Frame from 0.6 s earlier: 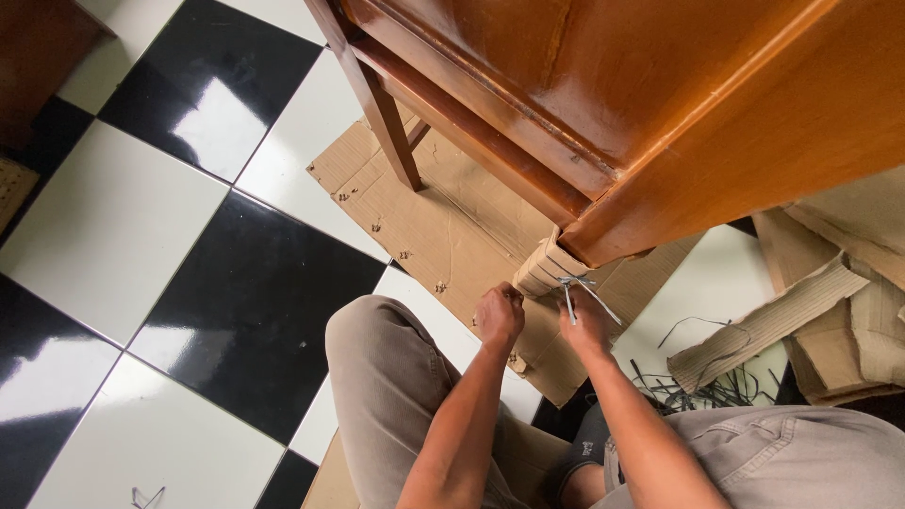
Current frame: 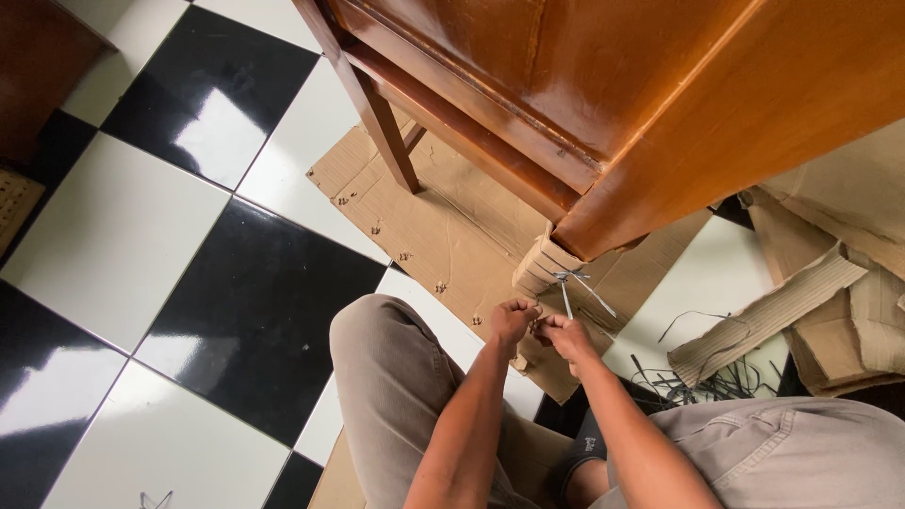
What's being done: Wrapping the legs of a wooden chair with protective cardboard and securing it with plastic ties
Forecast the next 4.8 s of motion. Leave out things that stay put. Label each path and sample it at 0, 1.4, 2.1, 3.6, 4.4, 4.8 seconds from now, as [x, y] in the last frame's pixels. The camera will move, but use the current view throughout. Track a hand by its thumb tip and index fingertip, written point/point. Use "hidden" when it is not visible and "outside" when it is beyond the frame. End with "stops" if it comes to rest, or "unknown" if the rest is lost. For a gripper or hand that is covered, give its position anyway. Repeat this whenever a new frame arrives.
thin black plastic tie: [537, 317] [533, 299] [535, 298] [533, 298] [537, 297] [540, 300]
left hand: [540, 311]/[537, 311] [520, 296]/[527, 299] [528, 303]/[533, 307] [529, 307]/[531, 303] [519, 296]/[522, 298] [542, 306]/[541, 307]
right hand: [537, 327]/[535, 327] [545, 309]/[538, 306] [541, 306]/[545, 304] [542, 309]/[538, 304] [552, 314]/[551, 314] [550, 319]/[549, 319]

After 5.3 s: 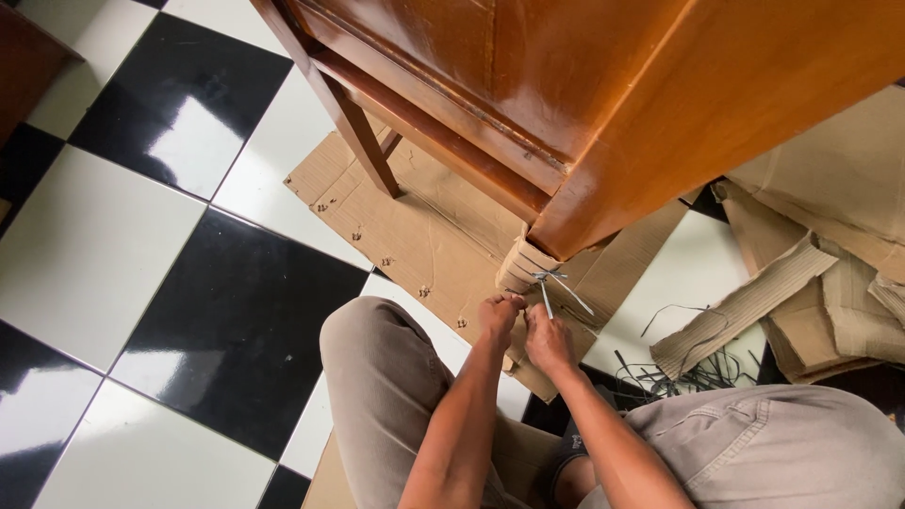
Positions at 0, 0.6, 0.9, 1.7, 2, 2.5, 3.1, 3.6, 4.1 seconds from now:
wooden chair: [537, 99] [537, 99] [537, 99] [504, 47] [508, 29] [508, 11] outside [611, 8] [604, 26]
left hand: [518, 299]/[520, 303] [514, 295]/[510, 293] [507, 274]/[504, 267] [457, 168]/[459, 150] [356, 61]/[304, 55] [335, 23]/[304, 18] [390, 40]/[356, 28] [519, 172]/[469, 153] [540, 224]/[514, 187]
right hand: [533, 320]/[530, 321] [550, 315]/[549, 318] [576, 273]/[579, 274] [581, 175]/[616, 140] [579, 189]/[621, 144] [593, 157]/[590, 162] [715, 57]/[696, 52] outside [686, 78]/[674, 61]

